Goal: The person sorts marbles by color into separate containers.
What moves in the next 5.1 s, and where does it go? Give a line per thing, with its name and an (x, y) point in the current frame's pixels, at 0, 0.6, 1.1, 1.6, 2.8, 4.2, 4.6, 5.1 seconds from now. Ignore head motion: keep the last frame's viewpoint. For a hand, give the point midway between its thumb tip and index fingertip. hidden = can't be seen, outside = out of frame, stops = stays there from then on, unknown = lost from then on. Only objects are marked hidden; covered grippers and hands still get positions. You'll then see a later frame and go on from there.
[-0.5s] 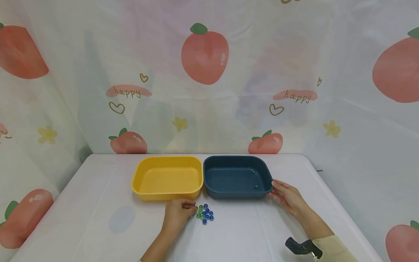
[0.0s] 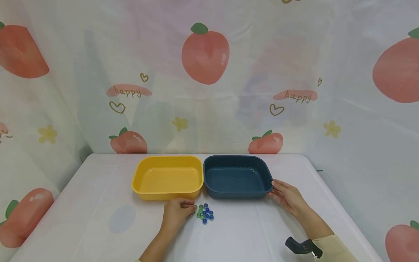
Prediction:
green glass marble: (196, 207) (197, 206) (202, 204) (208, 202) (213, 184) hidden hidden hidden
left hand: (203, 205) (204, 205) (209, 204) (215, 200) (220, 183) (219, 188) (216, 192) (210, 201)

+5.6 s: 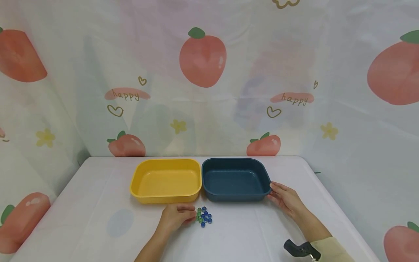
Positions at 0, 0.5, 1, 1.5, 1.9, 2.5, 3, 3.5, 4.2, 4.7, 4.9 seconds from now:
green glass marble: (197, 219) (197, 219) (197, 219) (197, 217) (197, 217) (197, 217) (196, 215) (197, 212) (200, 207) (202, 202) (203, 198)
left hand: (204, 211) (204, 214) (205, 216) (206, 217) (206, 217) (205, 216) (204, 215) (204, 213) (207, 207) (210, 200) (211, 197)

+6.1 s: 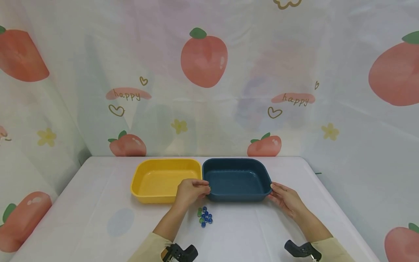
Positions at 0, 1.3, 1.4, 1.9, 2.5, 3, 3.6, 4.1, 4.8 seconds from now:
left hand: (217, 185) (216, 189) (215, 190) (211, 197) (207, 206) (205, 209) stops

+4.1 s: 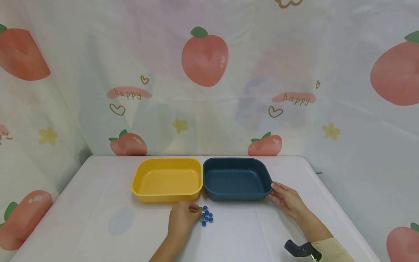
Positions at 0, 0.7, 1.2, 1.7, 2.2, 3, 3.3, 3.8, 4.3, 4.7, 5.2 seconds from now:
green glass marble: (200, 211) (199, 210) (198, 208) (201, 204) (204, 200) (209, 188) (211, 186) hidden hidden hidden hidden
left hand: (209, 212) (207, 211) (206, 209) (209, 205) (212, 199) (217, 187) (218, 186) (219, 185) (218, 188) (215, 196) (209, 206)

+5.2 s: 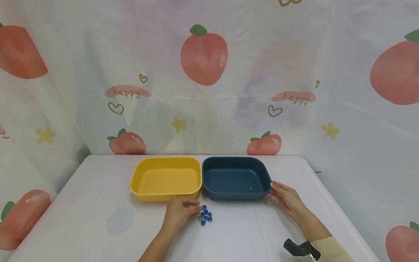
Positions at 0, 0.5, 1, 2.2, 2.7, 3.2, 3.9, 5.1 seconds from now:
green glass marble: (200, 218) (200, 218) (200, 216) (199, 216) (199, 213) (202, 204) (208, 189) (212, 183)
left hand: (208, 205) (207, 214) (209, 217) (208, 216) (207, 214) (210, 205) (216, 189) (219, 183)

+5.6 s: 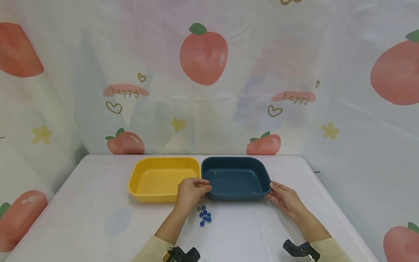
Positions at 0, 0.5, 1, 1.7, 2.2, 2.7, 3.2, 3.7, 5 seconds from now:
green glass marble: (198, 208) (198, 208) (198, 208) (198, 208) (199, 208) (199, 207) (199, 207) (198, 207) (207, 200)
left hand: (218, 185) (212, 193) (206, 204) (205, 207) (206, 207) (207, 207) (207, 208) (206, 207) (214, 198)

